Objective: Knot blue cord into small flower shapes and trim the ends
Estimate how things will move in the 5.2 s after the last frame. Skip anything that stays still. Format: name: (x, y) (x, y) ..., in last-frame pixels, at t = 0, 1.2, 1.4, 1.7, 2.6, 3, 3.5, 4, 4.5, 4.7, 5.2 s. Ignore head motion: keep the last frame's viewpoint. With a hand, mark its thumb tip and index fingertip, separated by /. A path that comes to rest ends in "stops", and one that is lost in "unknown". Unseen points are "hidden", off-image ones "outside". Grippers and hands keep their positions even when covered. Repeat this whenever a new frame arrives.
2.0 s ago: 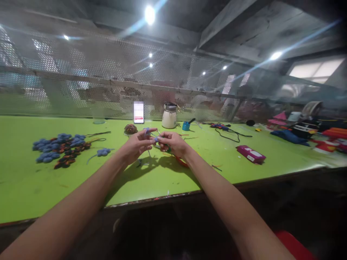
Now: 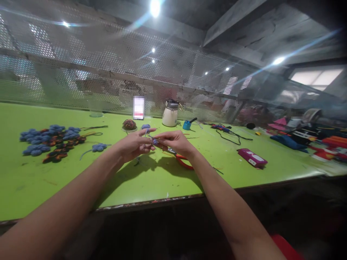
small knotted blue cord piece: (155, 142) (154, 141) (153, 140) (154, 141) (153, 138) (152, 139) (152, 137) (151, 137) stops
left hand: (156, 142)/(157, 130) (157, 141)/(150, 124) (157, 140)/(150, 123) (157, 142)/(151, 124) (156, 139)/(152, 122) (156, 138)/(153, 122) (155, 137)/(153, 122) (154, 136)/(147, 118) (154, 136)/(147, 119) (153, 137)/(147, 120) (151, 137)/(148, 121)
right hand: (158, 141)/(154, 138) (156, 142)/(152, 138) (156, 142)/(153, 139) (156, 141)/(156, 140) (154, 137)/(157, 138) (157, 138)/(158, 138) (158, 139)/(157, 139) (161, 138)/(160, 139) stops

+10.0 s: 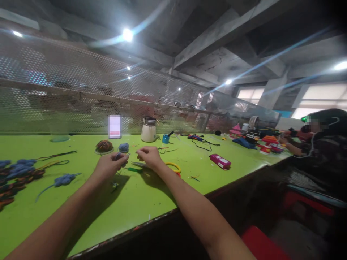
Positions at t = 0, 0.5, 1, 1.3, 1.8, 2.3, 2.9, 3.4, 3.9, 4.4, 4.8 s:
small knotted blue cord piece: (119, 156) (119, 156) (119, 156) (120, 156) (121, 157) (123, 157) (125, 160) (125, 160) (126, 162) (124, 158) (125, 164)

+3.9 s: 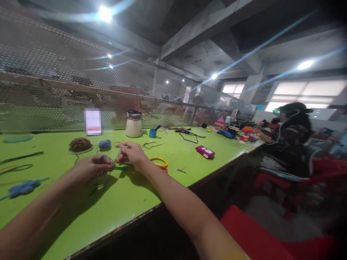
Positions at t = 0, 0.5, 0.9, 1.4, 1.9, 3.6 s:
small knotted blue cord piece: (107, 160) (104, 156) (105, 162) (112, 162) (108, 157) (78, 182)
right hand: (117, 145)/(116, 147) (121, 138)/(126, 146) (116, 142)/(121, 149) (122, 140)/(121, 146) (124, 137)/(118, 144) (103, 157)/(109, 147)

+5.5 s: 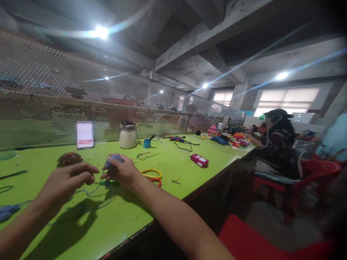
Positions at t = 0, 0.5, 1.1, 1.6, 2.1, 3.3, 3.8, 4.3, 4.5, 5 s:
blue yarn ball: (114, 162) (117, 157) (116, 156) (118, 155) (114, 157) (159, 148) (145, 160) stops
small knotted blue cord piece: hidden hidden hidden (108, 172) (104, 175) (76, 168) (83, 169) (89, 171) (88, 170) (84, 168)
right hand: (104, 158)/(108, 157) (117, 148)/(117, 152) (119, 147)/(117, 149) (122, 145)/(122, 149) (119, 148)/(119, 149) (156, 147)/(159, 145) (100, 163)/(95, 163) (94, 168)/(100, 168) (99, 165)/(99, 161) (100, 162)/(95, 159)

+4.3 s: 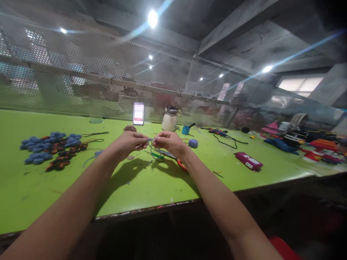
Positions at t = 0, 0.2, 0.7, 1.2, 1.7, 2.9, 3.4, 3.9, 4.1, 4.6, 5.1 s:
small knotted blue cord piece: (150, 140) (149, 139) (147, 137) (153, 140) (152, 140) (148, 140) (146, 134) (141, 132) (137, 132) (132, 131) (139, 133)
left hand: (149, 140)/(150, 141) (148, 138)/(149, 139) (145, 136)/(146, 137) (151, 139)/(154, 137) (151, 138)/(152, 139) (151, 139)/(149, 141) (148, 132)/(148, 133) (144, 130)/(143, 131) (141, 129)/(140, 130) (133, 127)/(132, 128) (143, 130)/(142, 132)
right hand: (154, 138)/(157, 139) (158, 137)/(157, 134) (160, 134)/(155, 131) (164, 138)/(162, 138) (156, 138)/(159, 141) (155, 135)/(145, 131) (164, 125)/(161, 124) (163, 141)/(162, 145) (166, 143)/(165, 147) (181, 132)/(180, 134) (175, 134)/(174, 129)

